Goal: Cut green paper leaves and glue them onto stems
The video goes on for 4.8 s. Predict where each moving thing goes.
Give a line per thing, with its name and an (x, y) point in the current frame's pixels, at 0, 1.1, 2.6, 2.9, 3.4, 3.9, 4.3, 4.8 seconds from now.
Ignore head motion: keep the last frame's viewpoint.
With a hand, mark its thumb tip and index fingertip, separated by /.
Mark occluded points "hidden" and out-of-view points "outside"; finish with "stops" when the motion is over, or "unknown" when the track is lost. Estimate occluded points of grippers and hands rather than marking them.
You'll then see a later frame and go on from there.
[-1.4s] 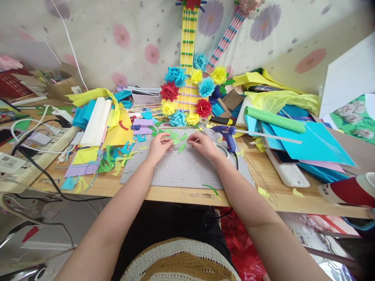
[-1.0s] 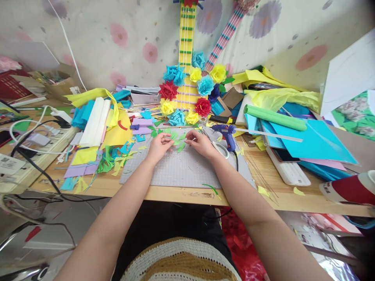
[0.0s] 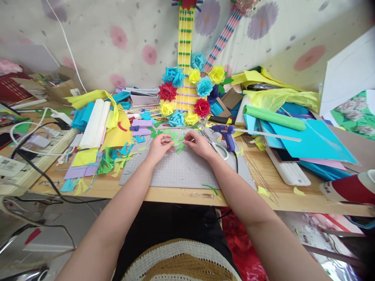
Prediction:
left hand: (176, 142)/(171, 138) (178, 141)/(172, 139) (176, 140)/(172, 133) (175, 140)/(172, 133) (176, 142)/(172, 136) (175, 140)/(170, 136) (158, 133)/(155, 131) (167, 139)/(165, 137)

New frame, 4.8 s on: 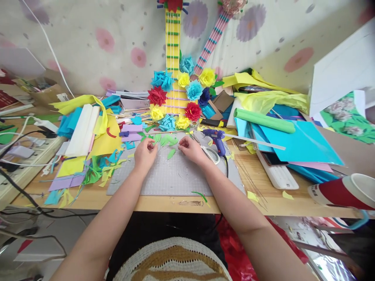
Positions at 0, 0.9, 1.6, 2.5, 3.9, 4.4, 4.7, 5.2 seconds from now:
light green paper leaf sprig: (171, 140) (174, 134) (170, 132) (165, 136) (131, 127) (129, 126) (125, 129) (150, 134)
dark green paper leaf: hidden hidden hidden hidden (150, 138) (150, 138) (147, 138) (158, 124)
left hand: (156, 145)/(155, 143) (159, 146)/(159, 148) (174, 144)/(171, 147) (172, 146)/(169, 147) (140, 134)/(138, 138) (137, 133)/(135, 137) (132, 135)/(130, 140) (155, 140)/(151, 144)
right hand: (179, 147)/(180, 145) (181, 143)/(182, 141) (174, 142)/(177, 140) (170, 147)/(175, 145) (178, 145)/(177, 147) (158, 140)/(158, 139) (150, 137)/(149, 131) (162, 127)/(163, 123)

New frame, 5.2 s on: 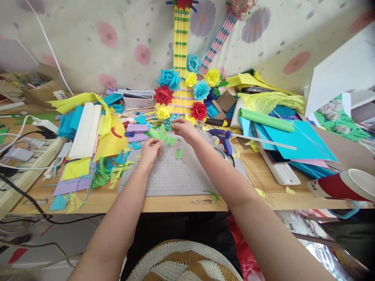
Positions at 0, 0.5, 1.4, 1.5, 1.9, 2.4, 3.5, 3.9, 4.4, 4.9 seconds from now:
light green paper leaf sprig: (159, 133) (167, 139) (171, 143) (172, 144) (174, 144) (175, 145) (172, 140) (169, 139) (171, 141) (160, 135)
dark green paper leaf: (168, 123) (189, 138) (184, 143) (184, 145) (186, 146) (183, 144) (181, 139) (178, 138) (179, 139) (196, 136)
left hand: (164, 140)/(160, 144) (174, 147)/(170, 150) (179, 152)/(175, 155) (179, 153)/(175, 155) (181, 154)/(177, 157) (181, 155)/(177, 158) (179, 148)/(175, 151) (178, 147)/(174, 149) (178, 150)/(174, 151) (162, 139)/(160, 142)
right hand: (171, 127)/(172, 123) (190, 136)/(190, 133) (185, 138)/(188, 135) (184, 138)/(187, 135) (186, 139)/(188, 136) (182, 138)/(184, 133) (177, 144)/(179, 137) (179, 143)/(181, 135) (180, 140)/(182, 134) (192, 138)/(193, 133)

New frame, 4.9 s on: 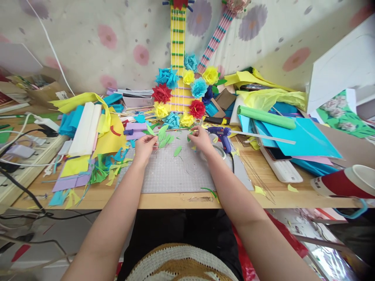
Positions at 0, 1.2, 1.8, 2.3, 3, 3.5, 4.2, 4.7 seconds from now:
light green paper leaf sprig: (158, 133) (164, 137) (165, 137) (166, 137) (167, 138) (166, 137) stops
dark green paper leaf: (194, 133) (174, 138) (179, 137) (180, 138) (182, 138) (179, 137) (185, 140) (189, 142)
left hand: (160, 137)/(157, 139) (171, 143)/(167, 145) (174, 145)/(170, 147) (174, 145)/(173, 146) (178, 147)/(174, 150) (177, 145)/(172, 147) (171, 141)/(168, 144) (170, 141)/(168, 143)
right hand: (190, 136)/(191, 130) (176, 141)/(177, 133) (176, 139)/(177, 133) (178, 142)/(176, 132) (172, 142)/(175, 135) (172, 140)/(176, 134) (182, 137)/(185, 135) (214, 141)/(221, 140)

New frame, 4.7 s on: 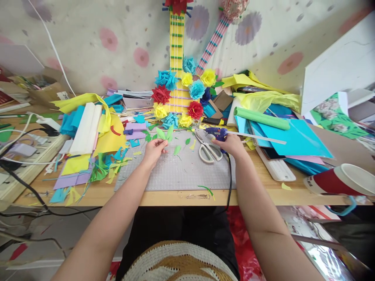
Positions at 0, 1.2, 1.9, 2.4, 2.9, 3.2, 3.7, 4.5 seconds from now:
blue hot glue gun: (218, 134) (193, 139) (194, 139) (195, 137) (190, 141) stops
right hand: (212, 141)/(219, 140) (188, 145)/(189, 144) (189, 145)/(188, 142) (188, 143)/(189, 140) (185, 147)/(185, 144) stops

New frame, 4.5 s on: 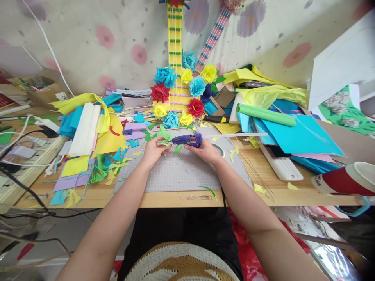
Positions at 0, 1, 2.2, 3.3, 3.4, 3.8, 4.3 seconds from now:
blue hot glue gun: (189, 140) (221, 127) (219, 133) stops
right hand: (185, 147)/(185, 143) (212, 133)/(216, 133) (176, 147)/(171, 141) (176, 140)/(178, 140) (176, 141)/(177, 141) (179, 137)/(179, 139) (179, 144)/(179, 139)

